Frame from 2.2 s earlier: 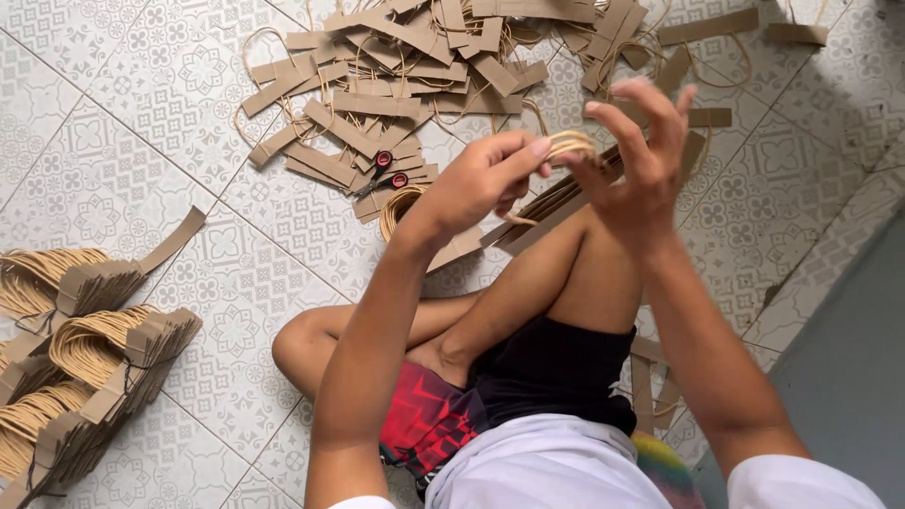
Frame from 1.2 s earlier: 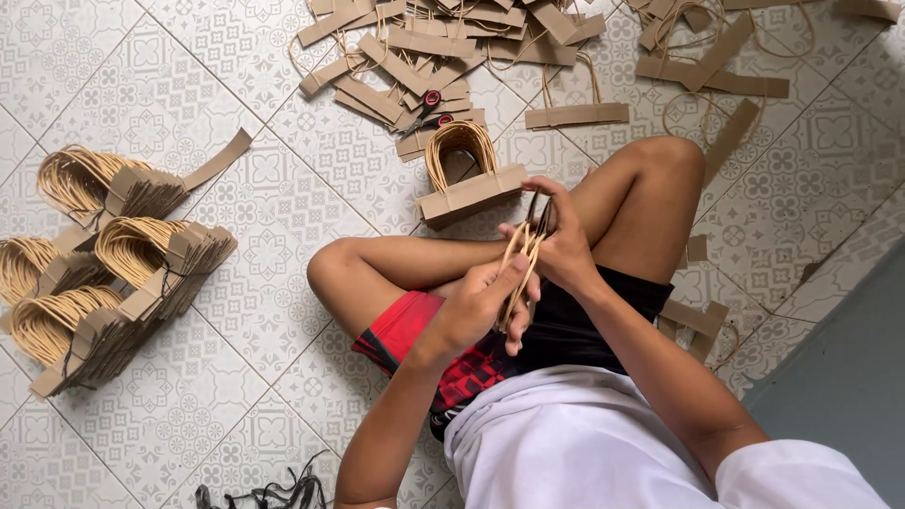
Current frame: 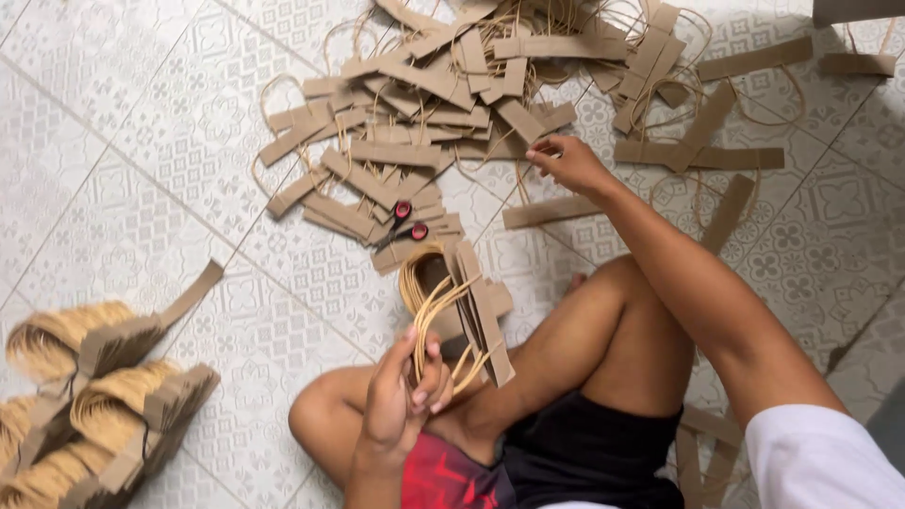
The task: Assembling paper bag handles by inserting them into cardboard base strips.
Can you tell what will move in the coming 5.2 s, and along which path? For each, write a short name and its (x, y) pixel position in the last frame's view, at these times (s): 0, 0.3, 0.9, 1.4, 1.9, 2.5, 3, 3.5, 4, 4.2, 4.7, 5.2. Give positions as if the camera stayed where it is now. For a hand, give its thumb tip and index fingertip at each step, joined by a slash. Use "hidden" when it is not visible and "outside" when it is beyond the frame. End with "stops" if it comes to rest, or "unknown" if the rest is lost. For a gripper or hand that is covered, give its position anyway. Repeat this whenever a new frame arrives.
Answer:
small bunch of paper bag handles: (461, 322) (465, 282) (462, 252) (420, 251) (460, 285) (545, 359) (539, 329) (438, 297) (418, 251) (413, 252) (432, 324) (507, 452)
paper handle with cardboard strip: (559, 47) (559, 47) (542, 63) (529, 76) (504, 247) hidden hidden hidden hidden hidden hidden hidden
paper handle with cardboard strip: hidden hidden hidden hidden (521, 79) (521, 79) (521, 79) (521, 79) (515, 79) (515, 89) (448, 332) hidden
left hand: (412, 329)/(438, 354) (417, 297)/(444, 321) (424, 274)/(448, 295) (408, 248)/(440, 250) (447, 258)/(495, 263) (550, 378)/(568, 406) (530, 371)/(554, 389) (421, 271)/(451, 269) (391, 220)/(432, 213) (384, 218)/(427, 210) (419, 301)/(459, 291) (528, 460)/(546, 484)
right hand: (528, 152)/(528, 155) (554, 59)/(554, 59) unknown

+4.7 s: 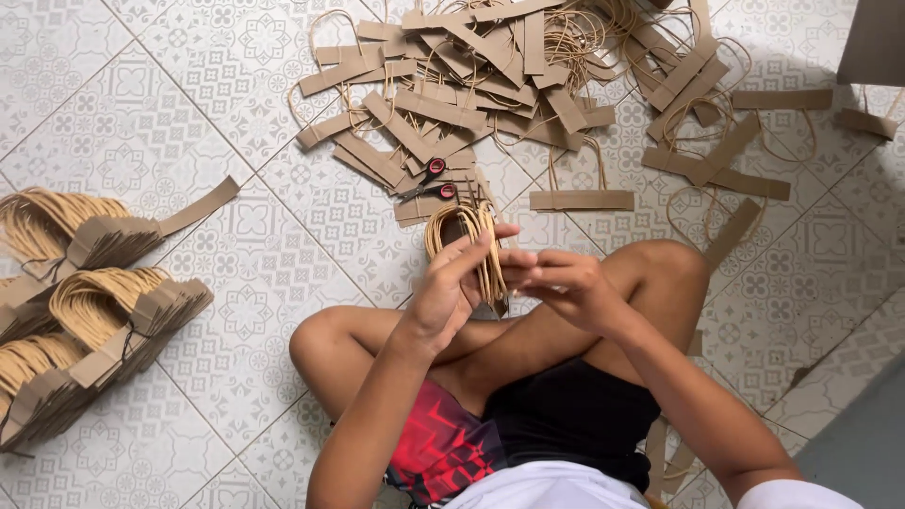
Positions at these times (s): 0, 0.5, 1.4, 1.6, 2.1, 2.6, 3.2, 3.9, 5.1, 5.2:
small bunch of paper bag handles: (488, 257) (539, 386) (479, 334) (480, 315) (477, 303) (476, 344) (473, 415) outside (567, 272) (574, 258)
paper handle with cardboard strip: (581, 199) (581, 199) (581, 199) (581, 199) (571, 222) (533, 303) hidden hidden hidden hidden
left hand: (484, 230)/(516, 232) (565, 390)/(573, 418) (459, 304)/(473, 321) (456, 293)/(470, 311) (453, 278)/(479, 284) (449, 308)/(512, 301) (504, 440)/(522, 436) outside (531, 264)/(542, 287) (540, 240)/(549, 265)
right hand: (522, 288)/(520, 289) (497, 335)/(498, 331) (552, 183)/(559, 181) (543, 181)/(561, 175) (538, 193)/(538, 187) (544, 330)/(536, 338) (529, 418)/(533, 402) outside/(523, 503) (678, 279)/(675, 272) (653, 297)/(651, 281)

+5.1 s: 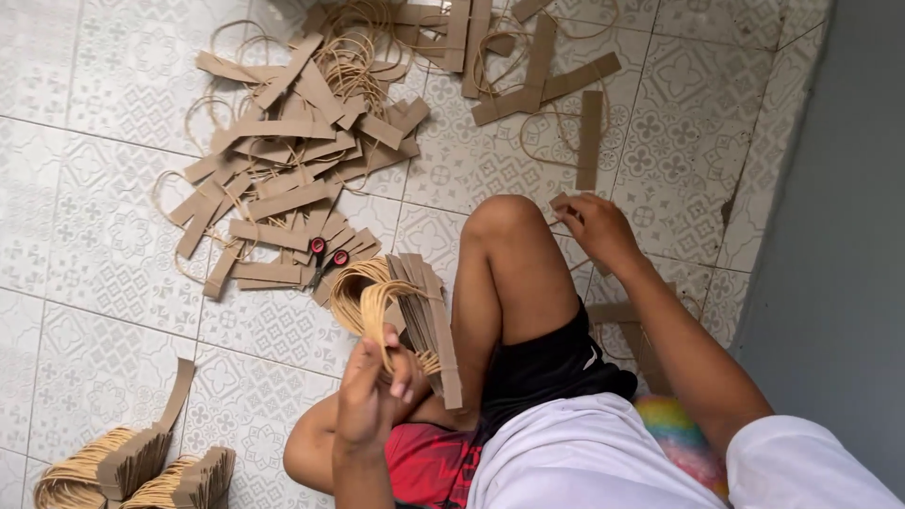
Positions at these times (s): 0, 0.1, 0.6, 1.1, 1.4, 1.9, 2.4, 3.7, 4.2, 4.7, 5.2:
small bunch of paper bag handles: (410, 322) (409, 307) (409, 275) (451, 252) (475, 265) (502, 263) (400, 244) (397, 359) (375, 426) (374, 396) (336, 402)
paper handle with cardboard strip: (568, 212) (568, 212) (598, 221) (479, 251) hidden hidden hidden hidden hidden hidden hidden
paper handle with cardboard strip: (537, 64) (537, 64) (537, 64) (537, 64) (537, 64) (537, 64) (539, 51) (450, 314) (481, 320) (475, 298) (455, 329)
left hand: (372, 341)/(396, 349) (367, 317)/(390, 328) (370, 271)/(401, 277) (434, 256)/(475, 261) (482, 283)/(500, 304) (482, 249)/(504, 281) (360, 240)/(382, 260) (401, 359)/(430, 342) (433, 450)/(421, 420) (411, 410)/(411, 399) (357, 406)/(375, 418)
right hand: (557, 217)/(554, 211) (561, 233)/(552, 220) (590, 176)/(591, 179) (477, 226)/(483, 218) (449, 254)/(443, 225) (478, 234)/(474, 222) (482, 88)/(485, 92) (448, 376)/(449, 377) (446, 445)/(433, 440) (440, 419)/(426, 418) (440, 403)/(437, 390)

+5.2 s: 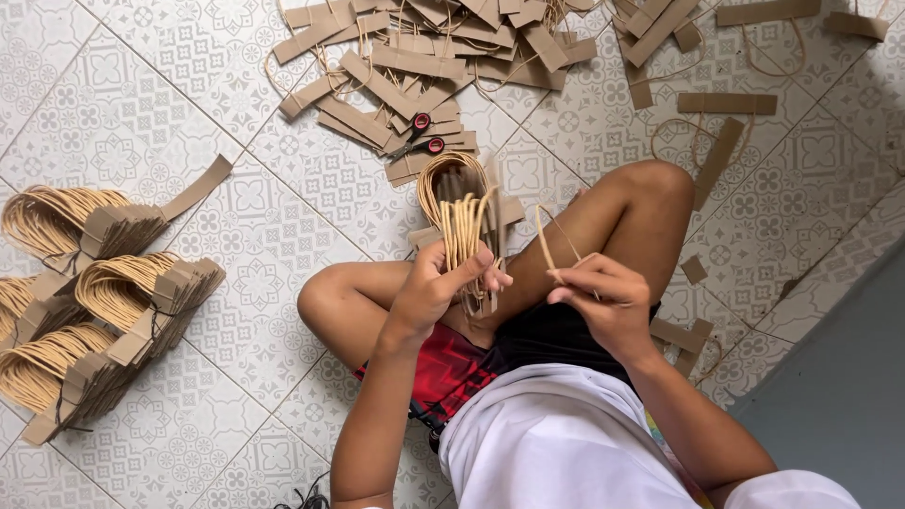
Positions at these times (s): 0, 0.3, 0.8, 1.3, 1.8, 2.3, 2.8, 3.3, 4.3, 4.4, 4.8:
small bunch of paper bag handles: (470, 238) (467, 238) (493, 276) (532, 331) (536, 341) (535, 337) (545, 319) (550, 271) (485, 218) (489, 218) (503, 241)
left hand: (493, 250)/(495, 272) (514, 271)/(516, 265) (540, 332)/(542, 336) (551, 345)/(579, 374) (574, 364)/(586, 403) (576, 367)/(576, 404) (542, 338)/(560, 377) (527, 287)/(551, 320) (474, 236)/(498, 264) (477, 233)/(502, 261) (484, 256)/(511, 284)
right hand: (543, 296)/(550, 282) (523, 315)/(534, 298) (529, 307)/(572, 243) (530, 327)/(567, 243) (526, 283)/(537, 234) (514, 294)/(509, 248) (531, 265)/(536, 244) (577, 168)/(535, 182) outside outside outside

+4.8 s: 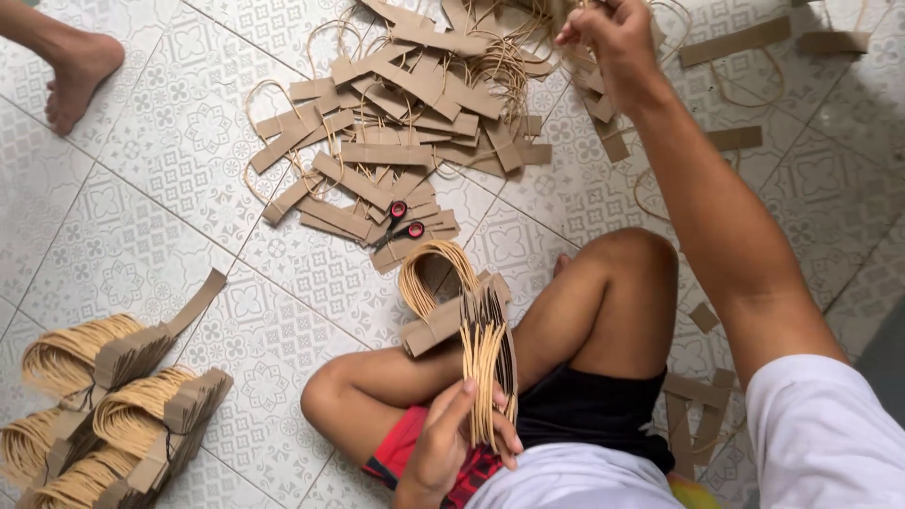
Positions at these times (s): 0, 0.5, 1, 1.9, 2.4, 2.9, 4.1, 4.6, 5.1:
small bunch of paper bag handles: (488, 361) (456, 410) (454, 415) (516, 455) (500, 444) (476, 400) (437, 296) (445, 293) hidden
a few paper handles with strips: (583, 35) (570, 289) (483, 410) hidden hidden hidden hidden hidden hidden
left hand: (470, 382)/(503, 405) (442, 431)/(494, 403) (454, 427)/(485, 408) outside (483, 433)/(482, 449) (451, 370)/(435, 335) (433, 295)/(400, 262) (434, 331)/(433, 310) (434, 310)/(444, 307)
right hand: (566, 20)/(571, 12) (560, 303)/(553, 293) (480, 465)/(480, 449) (502, 439)/(500, 423) (488, 393)/(503, 399) (475, 340)/(491, 357) (470, 326)/(450, 294) (469, 339)/(430, 301) (503, 301)/(480, 284)

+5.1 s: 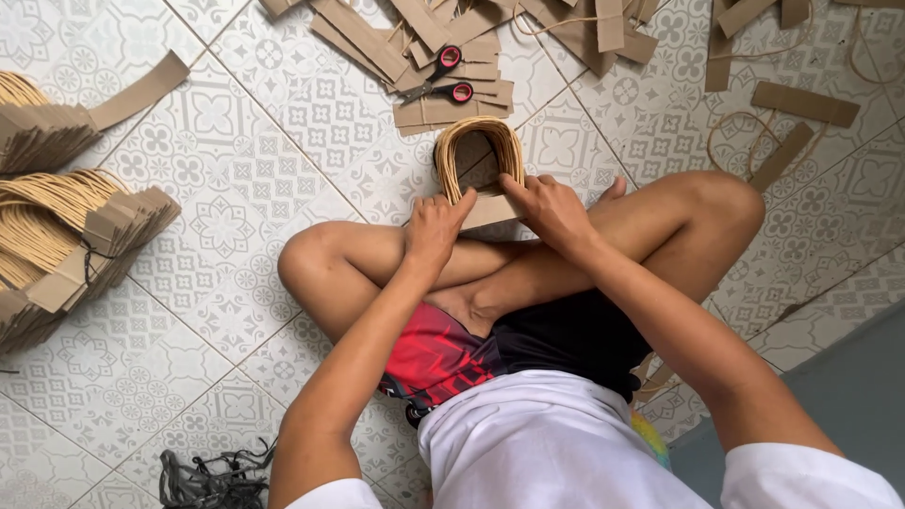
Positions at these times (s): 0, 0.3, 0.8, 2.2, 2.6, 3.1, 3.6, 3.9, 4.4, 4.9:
thick stack of paper bag handles: (479, 181) (481, 181) (482, 184) (480, 181) (476, 179) (477, 175) (448, 182) (297, 257) (196, 430) (189, 446)
left hand: (453, 201)/(464, 201) (468, 213)/(465, 195) (487, 209)/(473, 195) (460, 219)/(415, 174) (459, 217)/(410, 177) (460, 215)/(421, 173) (432, 240)/(398, 188) (306, 334)/(249, 281) (226, 464)/(217, 443) (257, 431)/(213, 448)
right hand: (525, 213)/(510, 187) (522, 217)/(507, 178) (487, 217)/(520, 147) (505, 199)/(528, 179) (508, 195)/(530, 176) (507, 195)/(528, 174) (483, 216)/(490, 177) (361, 282)/(356, 217) (221, 419)/(222, 371) (221, 432)/(175, 434)

